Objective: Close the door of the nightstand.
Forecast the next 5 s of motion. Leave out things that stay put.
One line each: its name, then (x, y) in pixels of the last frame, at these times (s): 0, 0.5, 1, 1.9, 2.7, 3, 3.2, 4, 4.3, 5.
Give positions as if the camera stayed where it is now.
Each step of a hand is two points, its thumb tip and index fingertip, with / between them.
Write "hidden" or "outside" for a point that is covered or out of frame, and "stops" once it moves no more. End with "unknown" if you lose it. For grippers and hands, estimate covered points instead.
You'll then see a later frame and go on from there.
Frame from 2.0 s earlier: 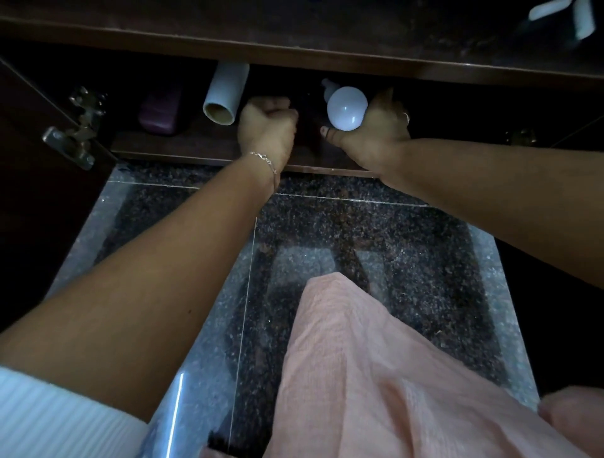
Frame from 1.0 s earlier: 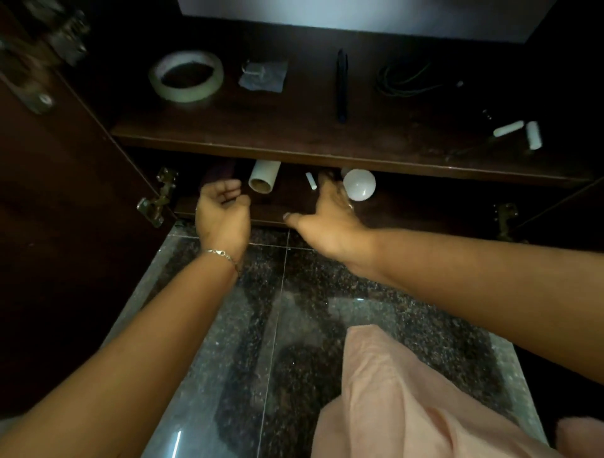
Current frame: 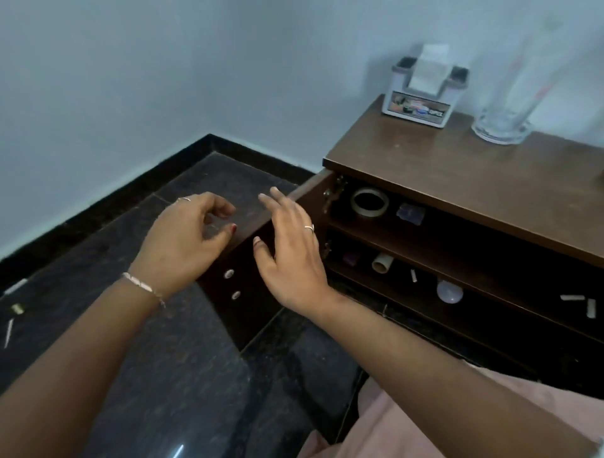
brown wooden cabinet door: (257, 269) (258, 289) (309, 264) (375, 235) (370, 229) (369, 225) (373, 228) (381, 241) stops
left hand: (233, 225)/(234, 210) (233, 261)/(240, 256) (312, 283)/(301, 291) (443, 260)/(432, 261) (450, 246)/(437, 251) (451, 245)/(419, 232) (460, 253)/(426, 217) outside/(558, 277) outside outside
right hand: (257, 238)/(262, 193) (236, 238)/(235, 237) (294, 255)/(295, 256) (414, 222)/(434, 186) (423, 215)/(433, 182) (455, 225)/(438, 185) (479, 240)/(459, 194) outside outside outside

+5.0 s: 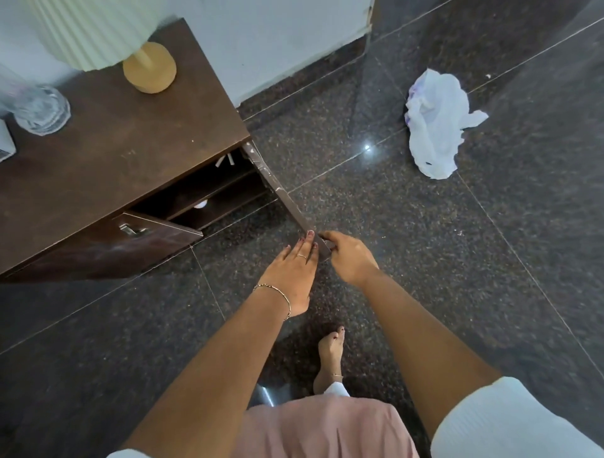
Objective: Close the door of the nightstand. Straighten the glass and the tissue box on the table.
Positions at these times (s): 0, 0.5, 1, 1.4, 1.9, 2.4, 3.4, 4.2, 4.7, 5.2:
brown wooden cabinet door: (286, 200) (285, 206) (268, 207) (251, 216) (225, 206) (206, 189) (199, 185) hidden hidden hidden
clear drinking glass with glass coaster: (30, 102) (30, 102) (30, 102) (30, 102) (30, 102) (30, 102) (30, 102) (30, 102) (25, 94) (34, 80)
left hand: (309, 287)/(316, 238) (304, 291)/(310, 244) (272, 292)/(279, 254) (236, 297)/(239, 263) (180, 275)/(176, 252) (156, 254)/(135, 222) (144, 241)/(131, 212) (25, 138)/(16, 136) (23, 119)/(26, 113) (43, 116)/(36, 115)
right hand: (336, 249)/(320, 233) (332, 259)/(316, 240) (293, 270)/(285, 263) (245, 274)/(252, 279) (179, 256)/(195, 251) (151, 231)/(167, 226) (141, 223)/(142, 216) (50, 112)/(66, 102) (56, 105)/(64, 93) (72, 100)/(84, 97)

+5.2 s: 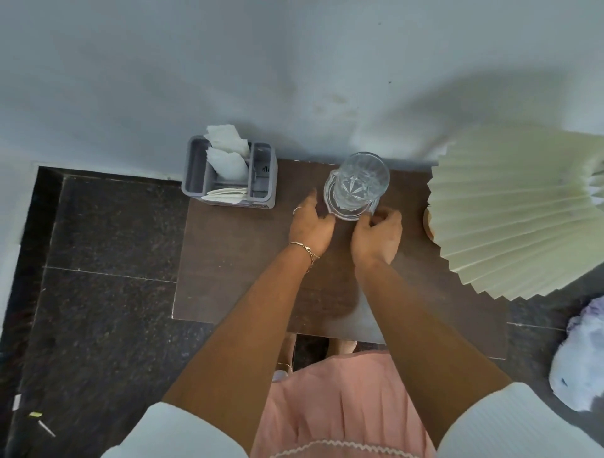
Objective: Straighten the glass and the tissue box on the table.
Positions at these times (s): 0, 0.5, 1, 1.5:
gray plastic tissue box: (230, 173) (230, 173) (241, 181) (241, 183)
left hand: (333, 213)/(315, 189) (184, 206)/(185, 208) (198, 195)/(199, 185) (212, 192)/(180, 182)
right hand: (368, 212)/(375, 209) (279, 196)/(286, 195) (269, 198)/(279, 182) (282, 203)/(297, 182)

